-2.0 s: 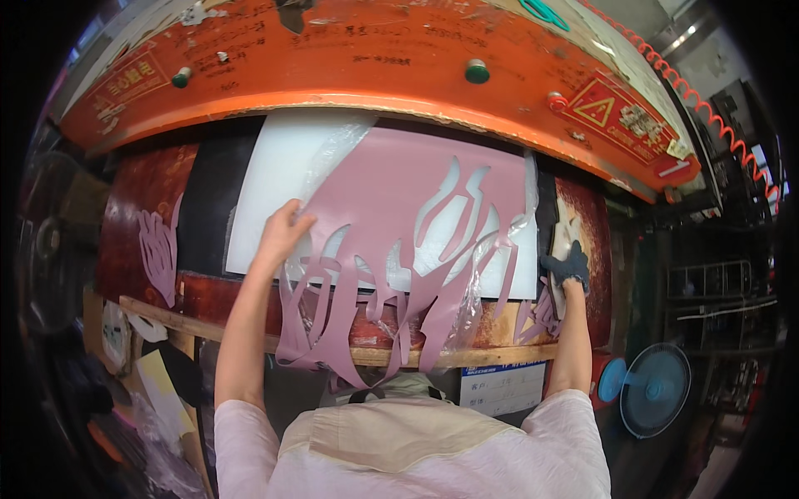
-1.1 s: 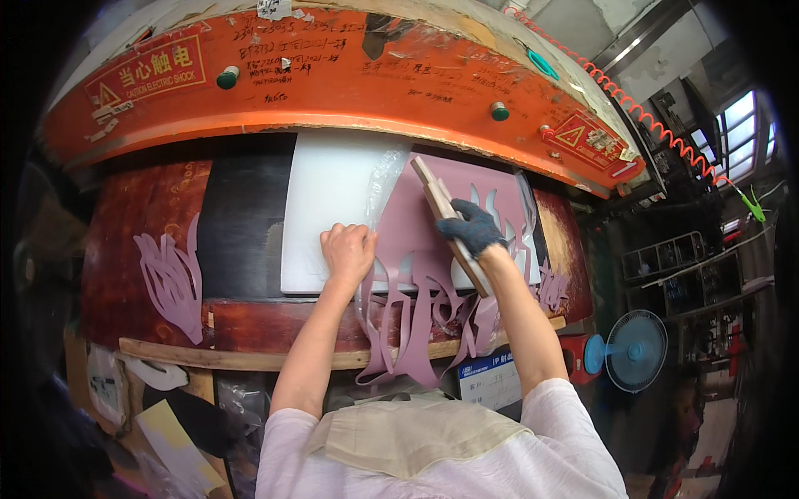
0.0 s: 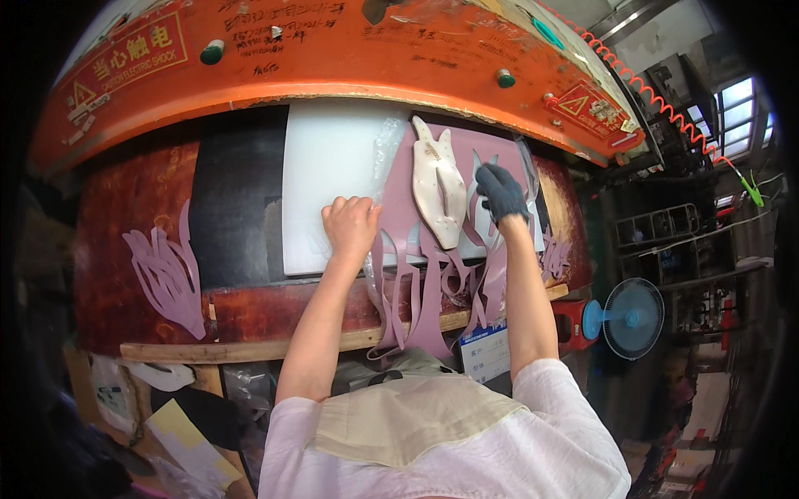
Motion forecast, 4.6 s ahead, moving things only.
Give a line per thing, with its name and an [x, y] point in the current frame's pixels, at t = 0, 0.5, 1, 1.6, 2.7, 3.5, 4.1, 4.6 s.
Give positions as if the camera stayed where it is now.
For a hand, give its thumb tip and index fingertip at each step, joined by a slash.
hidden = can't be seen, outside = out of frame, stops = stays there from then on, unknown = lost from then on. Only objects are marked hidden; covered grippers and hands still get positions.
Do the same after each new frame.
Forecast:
cream cutting die: [438, 185] [438, 185] [438, 185] [438, 185] [459, 183] [470, 192] [466, 170] [459, 133]
large pink sheet with cutouts: [449, 237] [450, 224] [479, 221] stops
clear plastic film: [381, 193] [374, 185] [422, 195] [407, 194] [428, 219] stops
red sliding press table with wooden edge: [325, 262] [325, 262] [325, 262] [325, 262] [325, 262] [325, 262] [340, 245] [336, 198]
left hand: [377, 210]/[369, 210] [370, 217]/[361, 206] [410, 235]/[408, 231] [384, 235]/[372, 213] [411, 238]/[396, 214] [342, 238]/[337, 225] [404, 314]/[396, 313] [398, 250]/[387, 238]
right hand: [479, 169]/[483, 170] [476, 244]/[480, 235] [511, 231]/[513, 225] [507, 250]/[515, 230] [443, 224]/[461, 196] [497, 244]/[503, 225] [453, 210]/[469, 186] [498, 120]/[486, 129]

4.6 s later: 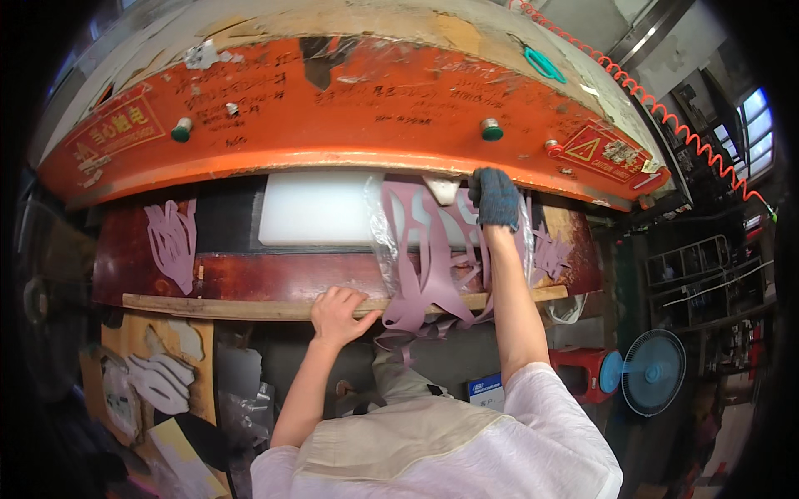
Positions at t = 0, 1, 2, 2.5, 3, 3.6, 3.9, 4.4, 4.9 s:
cream cutting die: [442, 187] hidden [442, 226] [435, 275] [486, 281] [517, 299] stops
large pink sheet with cutouts: [439, 243] [439, 243] [439, 243] [439, 243] [447, 295] [449, 289] stops
clear plastic film: [381, 237] [381, 237] [381, 237] [381, 237] [373, 291] [386, 286] stops
red sliding press table with wooden edge: [343, 243] [350, 216] [332, 283] [339, 304] stops
pink slotted cut piece: hidden hidden hidden hidden [425, 292] [427, 284] [469, 218] [464, 285] [192, 264]
left hand: [376, 311]/[364, 299] [367, 242]/[352, 225] [377, 367]/[363, 371] [381, 397]/[371, 388] [386, 333]/[379, 302] [414, 305]/[405, 308] [406, 303]/[405, 291] [377, 271]/[413, 282] [146, 264]/[149, 243]
right hand: [484, 170]/[473, 180] [409, 333]/[403, 322] [419, 233]/[463, 190] [421, 276]/[452, 234] [499, 255]/[477, 245] [464, 317]/[470, 267] [513, 211]/[502, 216] [482, 289]/[469, 284] [457, 300]/[466, 265]

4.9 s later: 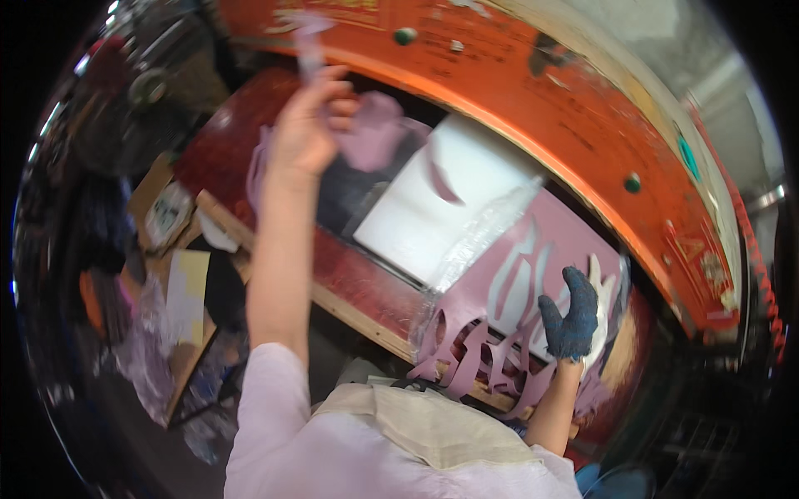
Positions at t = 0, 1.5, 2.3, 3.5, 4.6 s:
cream cutting die: [598, 309] [589, 334] [561, 312] [524, 222] [518, 227]
clear plastic film: [474, 243] [471, 259] [447, 249] [447, 249] [459, 257]
pink slotted cut piece: [362, 125] [275, 177] stops
left hand: [328, 94]/[338, 84] [412, 363]/[426, 357] [450, 255]/[455, 230] [456, 266]/[460, 266] [440, 272]/[453, 273]
right hand: [543, 302]/[568, 275] [583, 349]/[598, 325] [547, 326]/[570, 305] [492, 207]/[538, 216] [481, 251]/[519, 238]

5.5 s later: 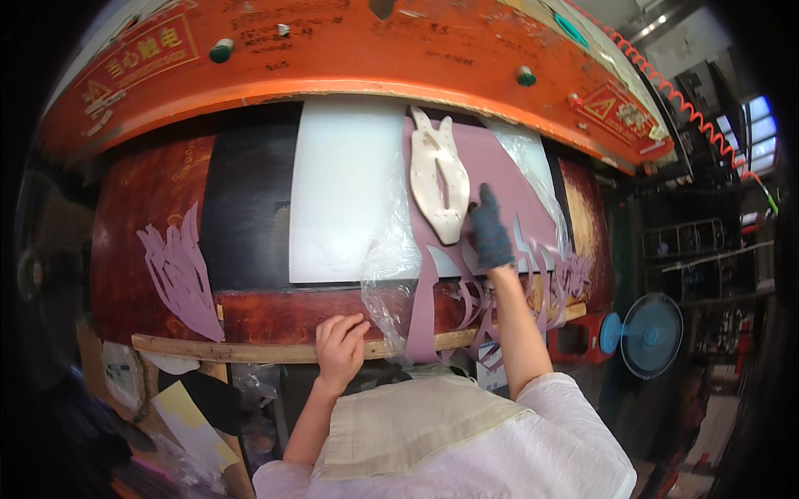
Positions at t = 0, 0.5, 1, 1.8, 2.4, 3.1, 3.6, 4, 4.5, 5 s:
cream cutting die: [438, 178] [438, 178] [438, 178] [438, 178] [438, 178] [438, 178] [442, 230] [478, 267] [477, 279] [486, 279]
large pink sheet with cutouts: [472, 231] [472, 231] [472, 231] [472, 231] [472, 231] [472, 231] [472, 231] [471, 336] [440, 347] [447, 359]
clear plastic film: [390, 268] [390, 268] [390, 268] [390, 268] [390, 268] [390, 268] [390, 268] [416, 410] [400, 478] [400, 478]
red sliding press table with wooden edge: [350, 262] [367, 258] [369, 251] [361, 220] [361, 222] [347, 284] [335, 328] [355, 338] stops
pink slotted cut piece: hidden hidden hidden hidden hidden hidden hidden hidden [419, 378] [380, 369]
left hand: [361, 335]/[366, 326] [361, 335]/[369, 329] [359, 327]/[364, 323] [391, 305]/[377, 289] [390, 300]/[374, 281] [403, 374]/[384, 371] [402, 418]/[396, 422] [364, 442]/[363, 446] [411, 417]/[409, 400] [319, 370]/[328, 362]
right hand: [469, 213]/[480, 193] [467, 254]/[477, 239] [474, 249]/[478, 234] [478, 322]/[475, 320] [440, 369]/[438, 363] [483, 300]/[490, 281] [409, 320]/[455, 266] [484, 343]/[473, 315] [508, 337]/[482, 315] [478, 347]/[498, 306]

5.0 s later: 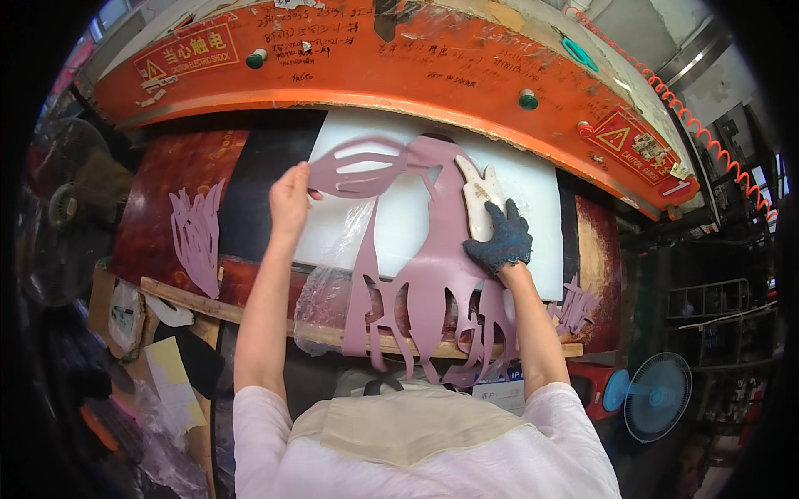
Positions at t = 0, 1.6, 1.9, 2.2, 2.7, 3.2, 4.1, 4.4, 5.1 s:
cream cutting die: [487, 212] [471, 220] stops
large pink sheet with cutouts: [437, 262] [423, 252] [414, 242] [414, 242] [414, 242] [421, 247] [415, 265] [417, 265] [399, 268]
pink slotted cut piece: [362, 167] [345, 162] [384, 243] [404, 272] [386, 256] [380, 277] [362, 301] [354, 300] [266, 338]
left hand: [312, 168]/[321, 182] [288, 157]/[307, 154] [440, 265]/[432, 268] [407, 267]/[403, 255] [383, 189]/[392, 190] [382, 187]/[385, 191] [368, 245]/[364, 248] [337, 227]/[347, 236] [232, 275]/[253, 265]
right hand: [470, 247]/[491, 207] [418, 248]/[423, 265] [457, 245]/[442, 257] [419, 279]/[417, 280] [458, 242]/[460, 233] [386, 211]/[397, 211] [379, 225]/[377, 223] [368, 247]/[359, 232] [396, 203]/[390, 196]

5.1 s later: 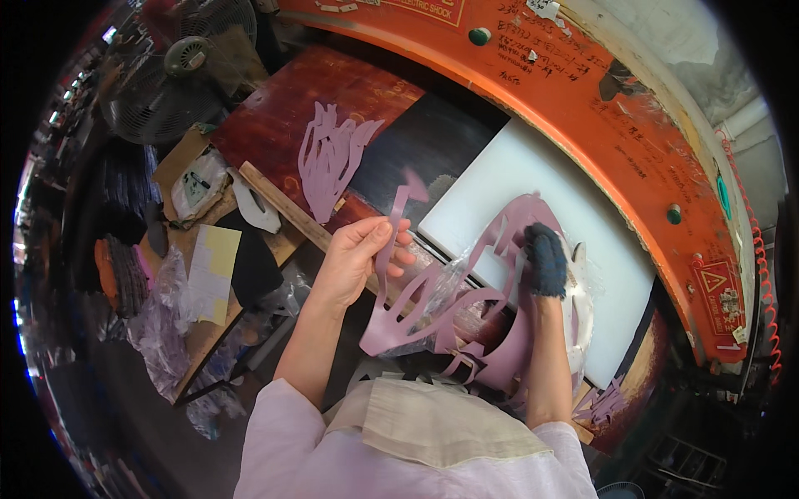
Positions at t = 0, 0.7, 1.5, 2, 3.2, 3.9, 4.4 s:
cream cutting die: [577, 306] [569, 289] [582, 299] [624, 330] [568, 304] [550, 306] [541, 316]
large pink sheet with cutouts: [506, 293] [512, 295] [527, 317] [535, 304] [527, 309] stops
clear plastic film: [439, 287] [439, 287] [439, 287] [606, 310] [599, 314] [586, 327] [586, 327]
pink slotted cut piece: [406, 306] [283, 120] [334, 151] stops
left hand: [383, 222]/[404, 224] [232, 29]/[251, 18] [497, 264]/[504, 241] [528, 231]/[534, 202] [526, 247]/[534, 226] [524, 246]/[532, 225] [522, 240]/[534, 223]
right hand: [536, 238]/[532, 228] [555, 306]/[582, 294] [572, 310]/[589, 286] [613, 366]/[636, 331] [545, 315]/[582, 297] [525, 316]/[565, 299] [579, 370]/[579, 368]

